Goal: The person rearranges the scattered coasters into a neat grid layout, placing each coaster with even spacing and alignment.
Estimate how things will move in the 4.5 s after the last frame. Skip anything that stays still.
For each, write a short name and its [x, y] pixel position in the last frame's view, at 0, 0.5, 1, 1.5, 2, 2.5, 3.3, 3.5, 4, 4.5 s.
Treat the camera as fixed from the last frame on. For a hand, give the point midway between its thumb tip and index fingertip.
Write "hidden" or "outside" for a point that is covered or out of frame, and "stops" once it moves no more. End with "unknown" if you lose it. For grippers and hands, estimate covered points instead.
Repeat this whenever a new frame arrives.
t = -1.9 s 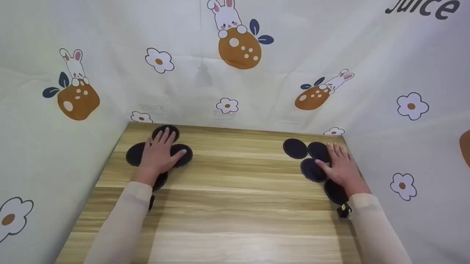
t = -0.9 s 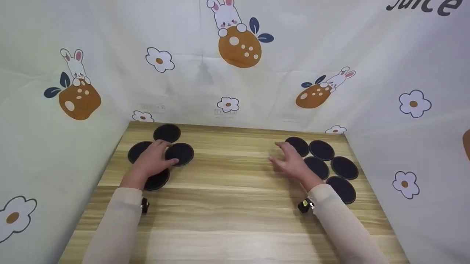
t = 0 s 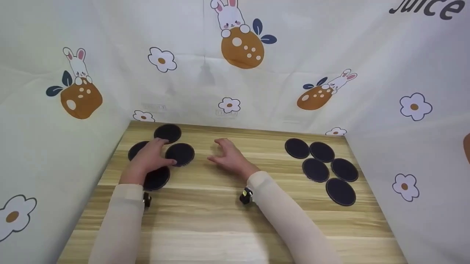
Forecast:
round black coaster: [180, 155] [180, 155] [181, 154] [180, 155] [180, 155] [187, 152] [210, 141] [214, 138] [222, 132] [227, 128]
right hand: [209, 151] [192, 152] [183, 159] [182, 157] [182, 158] [189, 154] [212, 144] [215, 141] [223, 136] [228, 132]

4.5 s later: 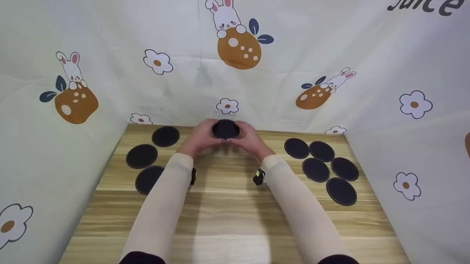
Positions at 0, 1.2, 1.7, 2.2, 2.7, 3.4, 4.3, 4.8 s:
round black coaster: [225, 130] [229, 137] stops
left hand: [219, 133] [222, 139] [222, 141] [223, 142] [223, 141] [233, 164] [249, 168] [273, 155]
right hand: [226, 133] [229, 139] [226, 141] [227, 142] [234, 141] [258, 162] [273, 161] [296, 152]

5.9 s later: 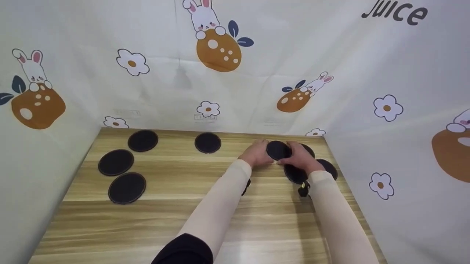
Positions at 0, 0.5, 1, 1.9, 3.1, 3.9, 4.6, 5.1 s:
round black coaster: [278, 151] [279, 151] [279, 151] [279, 150] [266, 144] [250, 140] [238, 137] [234, 136]
left hand: [269, 154] [271, 155] [270, 154] [271, 154] [257, 145] [240, 143] [229, 140] [227, 139]
right hand: [280, 153] [279, 155] [279, 154] [278, 155] [266, 147] [250, 145] [239, 141] [236, 139]

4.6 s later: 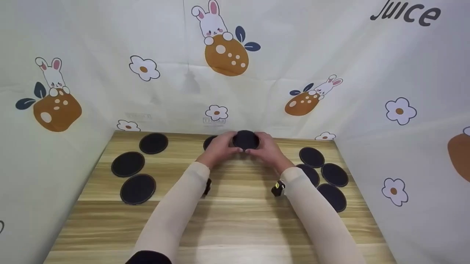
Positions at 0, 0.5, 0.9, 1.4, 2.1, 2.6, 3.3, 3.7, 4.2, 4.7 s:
left hand: [237, 143] [235, 142] [234, 143] [233, 146] [233, 148] [234, 149] [234, 151] [234, 149] [237, 158] [246, 177]
right hand: [247, 144] [244, 142] [243, 143] [243, 146] [242, 148] [241, 149] [241, 151] [244, 151] [252, 160] [258, 175]

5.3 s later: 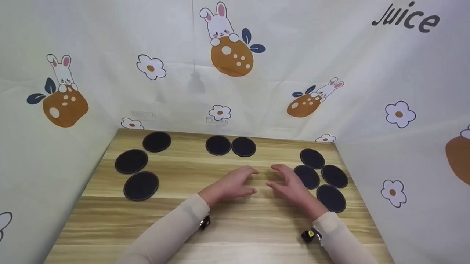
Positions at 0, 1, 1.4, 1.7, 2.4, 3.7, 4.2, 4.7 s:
round black coaster: [307, 177] [306, 176] [306, 177] [306, 177] [308, 177] [307, 175] [302, 171] [288, 161]
left hand: [255, 183] [286, 176] [291, 175] [295, 177] [302, 180] [300, 179] [295, 174] [282, 163]
right hand: [266, 177] [303, 177] [308, 181] [307, 183] [306, 184] [307, 179] [304, 174] [291, 165]

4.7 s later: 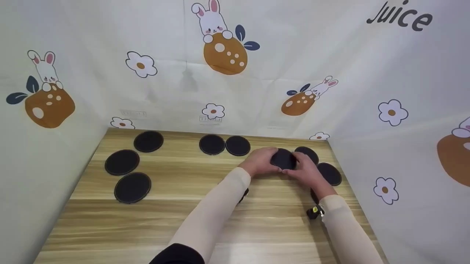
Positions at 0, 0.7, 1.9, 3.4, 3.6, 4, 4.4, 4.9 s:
round black coaster: [283, 160] [269, 149] [262, 139] [263, 146] stops
left hand: [277, 162] [262, 152] [255, 143] [254, 149] stops
right hand: [285, 163] [269, 152] [263, 143] [261, 149] stops

